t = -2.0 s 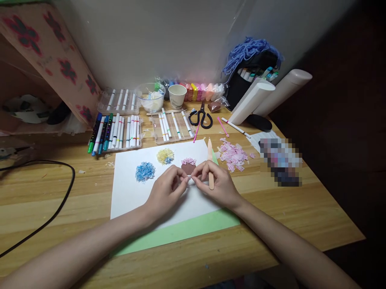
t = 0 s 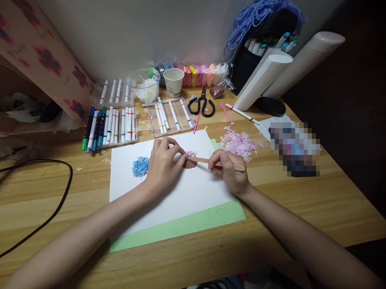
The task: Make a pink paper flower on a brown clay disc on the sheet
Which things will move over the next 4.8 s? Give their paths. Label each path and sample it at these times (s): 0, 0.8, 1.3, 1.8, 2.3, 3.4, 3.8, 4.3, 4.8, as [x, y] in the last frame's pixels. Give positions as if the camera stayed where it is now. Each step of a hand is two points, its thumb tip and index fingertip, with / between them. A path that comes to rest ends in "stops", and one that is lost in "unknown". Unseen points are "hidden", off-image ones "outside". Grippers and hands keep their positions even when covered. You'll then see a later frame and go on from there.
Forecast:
pointed wooden craft stick: [215, 163] [214, 163] [198, 147] [194, 145] [250, 134] [251, 129] [241, 136] [207, 163] [209, 164]
small pink paper petal: hidden hidden hidden hidden hidden [235, 135] [223, 145] [190, 174] [191, 175]
left hand: [186, 153]/[184, 155] [187, 179]/[179, 190] [190, 187]/[180, 196] [190, 187]/[180, 194] [189, 185]/[180, 194] [189, 185]/[180, 193] [187, 180]/[183, 186] [187, 175]/[186, 175] [189, 179]/[186, 178]
right hand: [220, 153]/[210, 170] [214, 153]/[207, 169] [188, 136]/[198, 157] [185, 124]/[194, 147] [237, 134]/[233, 140] [234, 133]/[243, 134] [225, 142]/[236, 142] [194, 173]/[203, 172] [194, 174]/[202, 173]

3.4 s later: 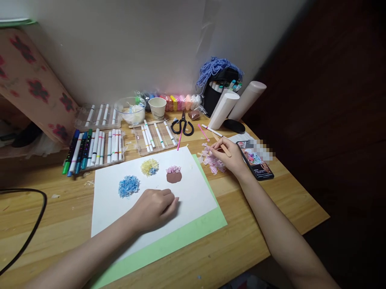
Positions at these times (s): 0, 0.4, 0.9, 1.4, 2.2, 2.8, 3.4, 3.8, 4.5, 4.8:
pointed wooden craft stick: [221, 145] [214, 152] [190, 176] [192, 177] [204, 163] [203, 177] [198, 176] [197, 175] [175, 162] [211, 149]
small pink paper petal: [210, 151] [201, 160] [175, 187] [176, 188] [176, 184] [177, 173] [177, 172] [176, 171] hidden hidden
left hand: [176, 199]/[168, 209] [174, 194]/[170, 202] [173, 189]/[172, 190] [176, 193]/[173, 193] [172, 184]/[171, 185] [174, 173]/[171, 175] [175, 172]/[170, 175] [178, 200]/[170, 212] [177, 204]/[170, 214] [176, 204]/[170, 215]
right hand: [210, 149]/[216, 150] [203, 157]/[211, 157] [179, 186]/[187, 184] [180, 188]/[186, 186] [200, 158]/[193, 163] [201, 164]/[197, 184] [194, 166]/[192, 183] [193, 165]/[191, 181] [163, 146]/[175, 167] [197, 137]/[195, 154]

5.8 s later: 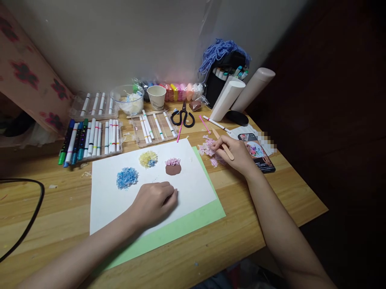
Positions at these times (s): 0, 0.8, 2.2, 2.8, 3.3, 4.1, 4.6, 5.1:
pointed wooden craft stick: [224, 145] [219, 151] [224, 150] [237, 146] [245, 142] [247, 140] [219, 153] [205, 161]
small pale paper scrap: [210, 148] [204, 150] [125, 86] hidden hidden hidden hidden hidden
small pink paper petal: hidden hidden hidden hidden hidden [208, 148] [179, 161] [180, 162]
left hand: [175, 191]/[167, 204] [202, 149]/[200, 150] [125, 87]/[127, 90] [185, 150]/[201, 142] unknown
right hand: [216, 149]/[216, 149] [208, 154]/[211, 154] [216, 140]/[210, 145] [230, 130]/[218, 135] [240, 127]/[227, 133] [245, 126]/[231, 133] [223, 137]/[213, 152] [202, 150]/[197, 163]

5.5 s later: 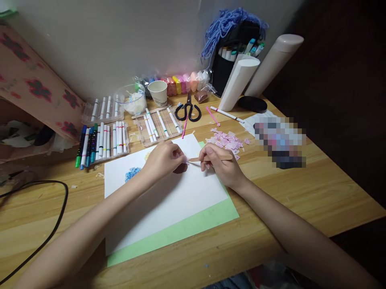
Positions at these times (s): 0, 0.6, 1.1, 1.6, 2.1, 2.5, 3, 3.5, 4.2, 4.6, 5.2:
pointed wooden craft stick: [210, 159] [208, 158] [204, 151] [203, 150] [206, 149] [203, 151] [203, 150] [204, 150] [203, 151] [192, 144] [234, 131]
left hand: [184, 156]/[183, 159] [184, 160]/[179, 170] [195, 197]/[185, 204] [194, 196]/[186, 204] [194, 197]/[185, 204] [194, 198]/[184, 205] [194, 197]/[184, 204] [194, 197]/[185, 204] [194, 198]/[185, 204] [194, 198]/[185, 204] [191, 196]/[183, 204]
right hand: [205, 148]/[200, 161] [204, 147]/[200, 160] [200, 139]/[197, 154] [201, 137]/[198, 155] [204, 135]/[200, 153] [199, 138]/[197, 155] [200, 136]/[197, 154] [201, 136]/[198, 154] [197, 140]/[196, 156] [181, 132]/[187, 151] [231, 123]/[220, 125]

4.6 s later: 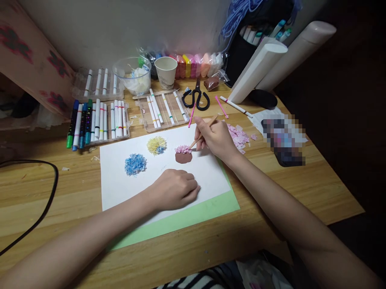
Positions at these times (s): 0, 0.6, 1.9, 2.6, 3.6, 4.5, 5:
pointed wooden craft stick: [204, 132] [248, 123] [203, 160] [208, 155] [205, 164] [203, 157] [187, 144]
small pink paper petal: hidden hidden [187, 168] [185, 164] [175, 156] [176, 153] hidden
left hand: [198, 188]/[187, 194] [195, 186]/[186, 193] [185, 165]/[185, 167] [183, 164]/[182, 166] [173, 155]/[173, 158] [188, 177]/[181, 186] [188, 179]/[182, 187]
right hand: [195, 117]/[196, 140] [248, 114]/[233, 115] [188, 170]/[192, 169] [189, 168]/[199, 162] [195, 155]/[195, 169] [193, 147]/[192, 163] [170, 134]/[181, 156]

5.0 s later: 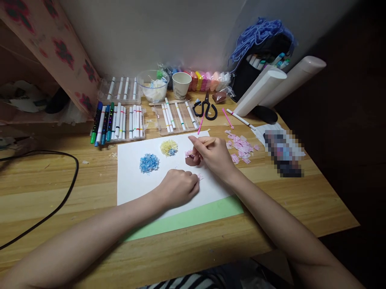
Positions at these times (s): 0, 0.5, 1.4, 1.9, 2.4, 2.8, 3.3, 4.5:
pointed wooden craft stick: [202, 147] [199, 145] [238, 147] [235, 149] [220, 158] [216, 159] [214, 154] [250, 126]
small pink paper petal: [201, 177] [201, 177] [202, 177] [199, 171] [190, 156] [189, 156] [189, 156] hidden
left hand: [197, 181]/[190, 189] [197, 180]/[190, 188] [198, 176]/[193, 177] [197, 170]/[189, 174] [188, 154]/[185, 158] [189, 155]/[185, 158] [185, 155]/[181, 169] [184, 160]/[181, 174]
right hand: [189, 138]/[194, 158] [198, 120]/[197, 145] [239, 130]/[226, 151] [239, 134]/[225, 155] [215, 147]/[209, 164] [209, 150]/[206, 166] [206, 146]/[203, 162] [243, 123]/[232, 129]

